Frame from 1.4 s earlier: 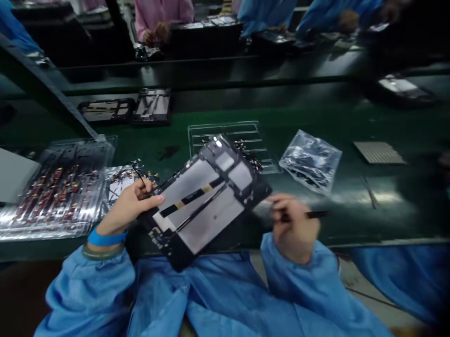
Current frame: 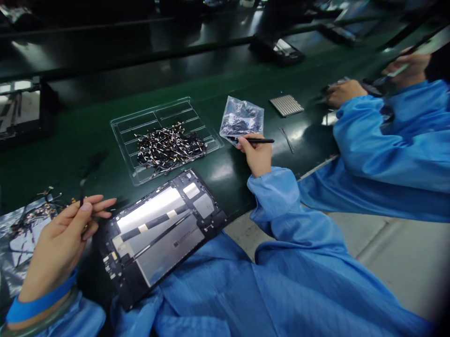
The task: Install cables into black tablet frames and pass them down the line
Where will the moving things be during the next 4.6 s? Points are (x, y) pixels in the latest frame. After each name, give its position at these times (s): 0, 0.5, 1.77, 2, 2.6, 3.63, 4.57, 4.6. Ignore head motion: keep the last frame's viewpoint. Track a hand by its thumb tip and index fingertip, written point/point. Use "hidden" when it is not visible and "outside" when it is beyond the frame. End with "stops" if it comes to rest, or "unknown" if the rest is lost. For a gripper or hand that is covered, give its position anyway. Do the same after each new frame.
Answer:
black tweezers: (253, 140) (182, 175) (165, 179) (165, 181) (153, 215) (136, 245) hidden hidden
flat black flex cable: (82, 192) (126, 196) (91, 215) (103, 207) (136, 204) (120, 221) hidden hidden
left hand: (100, 202)/(103, 200) (142, 209)/(151, 196) (91, 212)/(111, 221) (107, 214)/(117, 218) (134, 218)/(145, 214) (112, 222)/(117, 219) (42, 294)/(56, 280) (36, 299)/(51, 284)
right hand: (240, 137)/(244, 138) (164, 181)/(170, 184) (143, 190)/(152, 190) (148, 188)/(153, 191) (146, 202)/(142, 203) (125, 229)/(128, 230) unknown

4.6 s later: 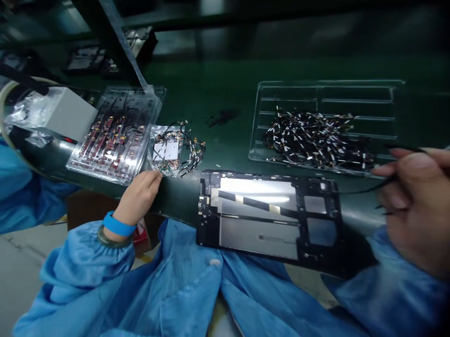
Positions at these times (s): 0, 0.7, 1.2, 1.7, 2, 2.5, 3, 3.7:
black tablet frame: (271, 220) (271, 220) (271, 220) (271, 220) (271, 220) (271, 220) (270, 214) (264, 212)
black tweezers: hidden (266, 201) (262, 202) (264, 200) (263, 200) (262, 200) (357, 229) (303, 199)
flat black flex cable: hidden (271, 176) (268, 173) (273, 182) (276, 178) (274, 177) (270, 177) (280, 167)

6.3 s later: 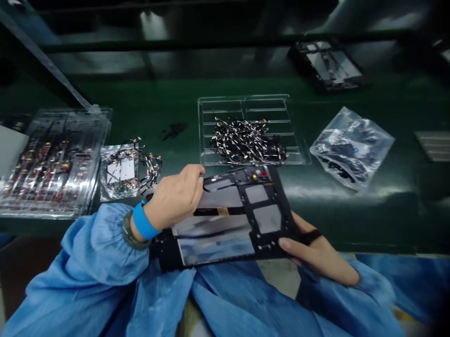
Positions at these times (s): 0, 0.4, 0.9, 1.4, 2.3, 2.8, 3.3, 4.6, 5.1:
black tablet frame: (224, 217) (256, 67) (211, 59) stops
black tweezers: (308, 236) (297, 148) (285, 54) (248, 130) (174, 137) (183, 150) (187, 153) (179, 184) (187, 135)
thin black cable with gold connector: hidden hidden (154, 168) (163, 166) (169, 167) (171, 167) hidden (173, 171) (171, 166)
left hand: (199, 180)/(200, 173) (146, 164)/(146, 159) (160, 176)/(157, 165) (166, 179)/(165, 167) (174, 183)/(177, 172) (174, 186)/(179, 175) unknown
right hand: (277, 240)/(260, 207) (309, 79)/(315, 83) (270, 42)/(255, 66) (227, 125)/(229, 142) (174, 139)/(176, 137) (180, 153)/(187, 155) (182, 158)/(182, 155) (182, 176)/(177, 167) (181, 138)/(182, 137)

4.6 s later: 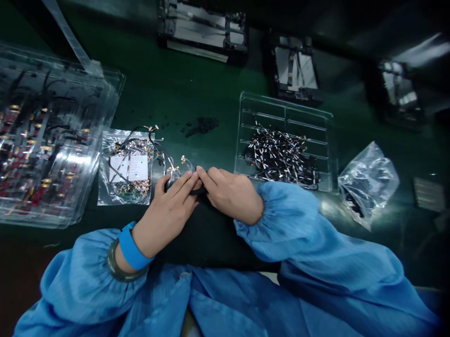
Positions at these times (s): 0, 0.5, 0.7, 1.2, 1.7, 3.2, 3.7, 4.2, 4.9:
black tweezers: (198, 191) (216, 133) (208, 128) (220, 150) (220, 150) (231, 148) (219, 156) (219, 153) (218, 151)
left hand: (196, 200)/(199, 191) (195, 197)/(202, 185) (193, 192)/(199, 178) (193, 192)/(202, 181) (189, 191)/(203, 183) (192, 193)/(203, 186) stops
right hand: (205, 184)/(195, 169) (210, 135)/(208, 133) (207, 133)/(205, 131) (220, 154)/(214, 151) (216, 153)/(213, 151) (221, 151)/(216, 149) (216, 158)/(213, 157) (216, 156)/(214, 153) (216, 153)/(211, 151)

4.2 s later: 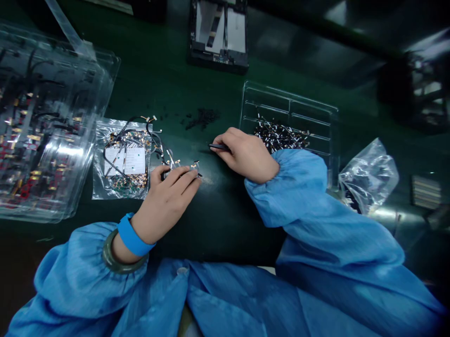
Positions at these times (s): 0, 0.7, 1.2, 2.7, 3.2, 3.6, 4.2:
black tweezers: (220, 147) (218, 145) (201, 174) (207, 185) (205, 186) (201, 178) (201, 182)
thin black cable with gold connector: (195, 167) (193, 167) (190, 171) (193, 170) (193, 169) (191, 171) (191, 186)
left hand: (187, 187)/(200, 181) (190, 188)/(201, 182) (191, 190)/(199, 182) (187, 194)/(198, 182) (185, 193)/(198, 184) (183, 190)/(194, 181) (189, 190)/(184, 191)
right hand: (216, 150)/(214, 147) (217, 147)/(212, 145) (197, 167)/(195, 166) (207, 180)/(192, 166) (205, 180)/(193, 165) (199, 177)/(186, 163) (200, 184)/(195, 179)

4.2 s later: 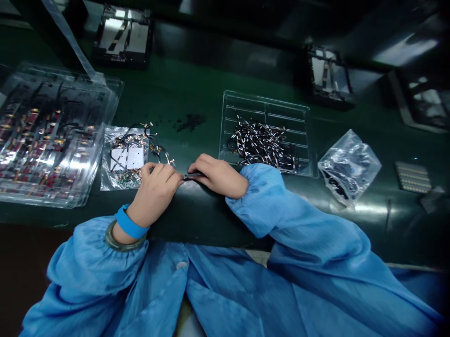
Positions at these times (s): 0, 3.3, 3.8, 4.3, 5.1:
black tablet frame: (329, 75) (238, 170) (224, 236) stops
black tweezers: (193, 175) (295, 228) (331, 217) (361, 209) (242, 177)
thin black cable with gold connector: (183, 176) hidden (176, 167) stops
left hand: (182, 181)/(179, 183) (179, 195)/(172, 170) (147, 165)/(143, 154) unknown
right hand: (192, 177)/(188, 173) (273, 239)/(257, 225) unknown

